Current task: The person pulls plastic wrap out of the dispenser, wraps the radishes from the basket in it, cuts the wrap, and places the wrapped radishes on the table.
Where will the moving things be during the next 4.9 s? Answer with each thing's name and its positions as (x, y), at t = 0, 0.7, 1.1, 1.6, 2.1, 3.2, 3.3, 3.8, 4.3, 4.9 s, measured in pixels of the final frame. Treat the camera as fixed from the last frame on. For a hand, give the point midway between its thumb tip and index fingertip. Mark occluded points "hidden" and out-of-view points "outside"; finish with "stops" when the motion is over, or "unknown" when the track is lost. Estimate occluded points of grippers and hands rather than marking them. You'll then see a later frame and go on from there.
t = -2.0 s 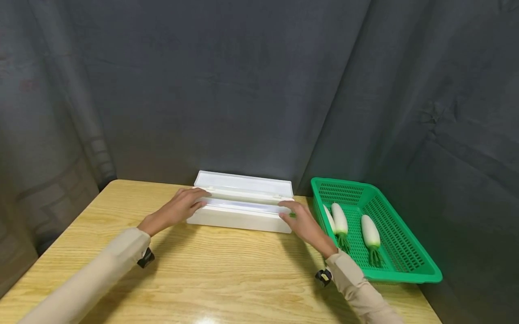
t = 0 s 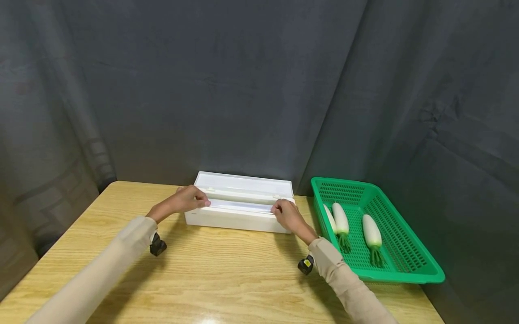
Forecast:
left hand: (208, 208) (210, 206) (214, 202) (215, 203) (214, 202) (212, 199) (213, 200) (213, 198) (214, 198) (213, 209)

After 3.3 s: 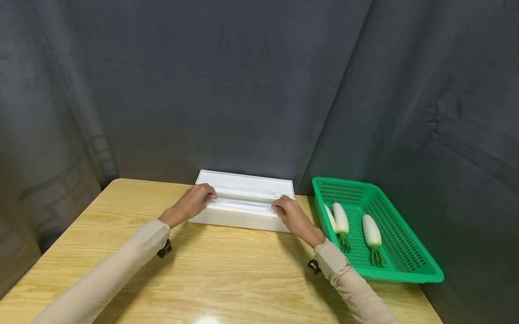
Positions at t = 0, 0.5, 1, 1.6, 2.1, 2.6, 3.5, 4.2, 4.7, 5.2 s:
right hand: (275, 210) (278, 208) (279, 206) (280, 205) (280, 206) (282, 206) (285, 209) (286, 208) stops

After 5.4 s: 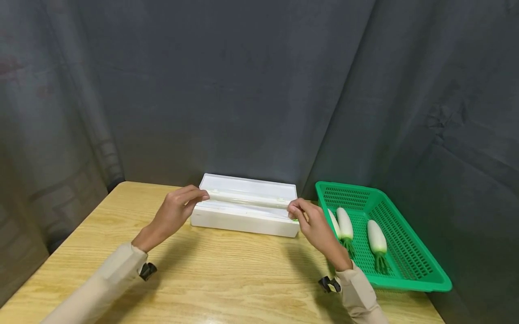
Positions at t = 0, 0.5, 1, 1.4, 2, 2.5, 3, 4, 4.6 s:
right hand: (292, 212) (294, 210) (296, 209) (297, 209) (299, 210) (299, 210) (301, 206) (302, 213) (303, 221)

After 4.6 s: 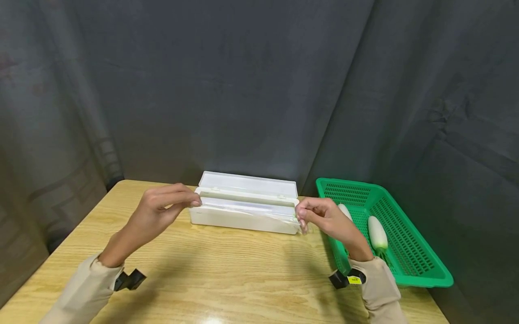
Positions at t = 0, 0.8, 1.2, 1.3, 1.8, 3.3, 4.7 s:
clear plastic wrap sheet: (247, 211) (246, 220) (244, 241) (244, 245) (243, 256) (240, 258) (240, 261)
left hand: (198, 205) (196, 227) (195, 265) (196, 271) (200, 292) (196, 305) (204, 281)
right hand: (303, 219) (304, 231) (294, 265) (292, 272) (281, 293) (281, 305) (286, 290)

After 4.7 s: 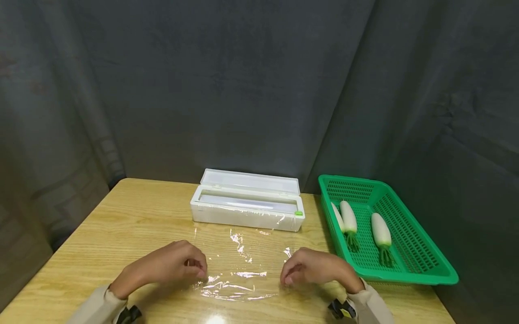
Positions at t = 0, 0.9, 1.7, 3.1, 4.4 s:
left hand: (206, 279) (202, 215) (199, 202) stops
right hand: (288, 288) (297, 240) (317, 222) (348, 210) (368, 186)

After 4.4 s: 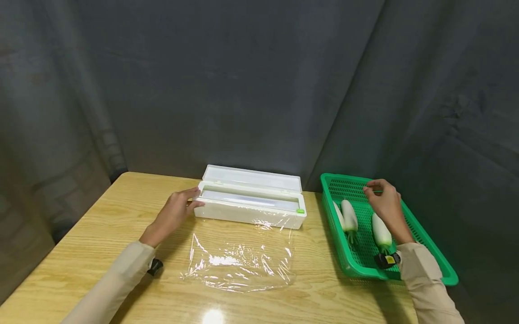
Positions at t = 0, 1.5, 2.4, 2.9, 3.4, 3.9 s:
white radish with green leaves: (349, 216) (349, 215) (353, 204) (354, 195) (350, 188) (340, 181)
right hand: (371, 186) (353, 220) (360, 204) (362, 195) (355, 187) (348, 182)

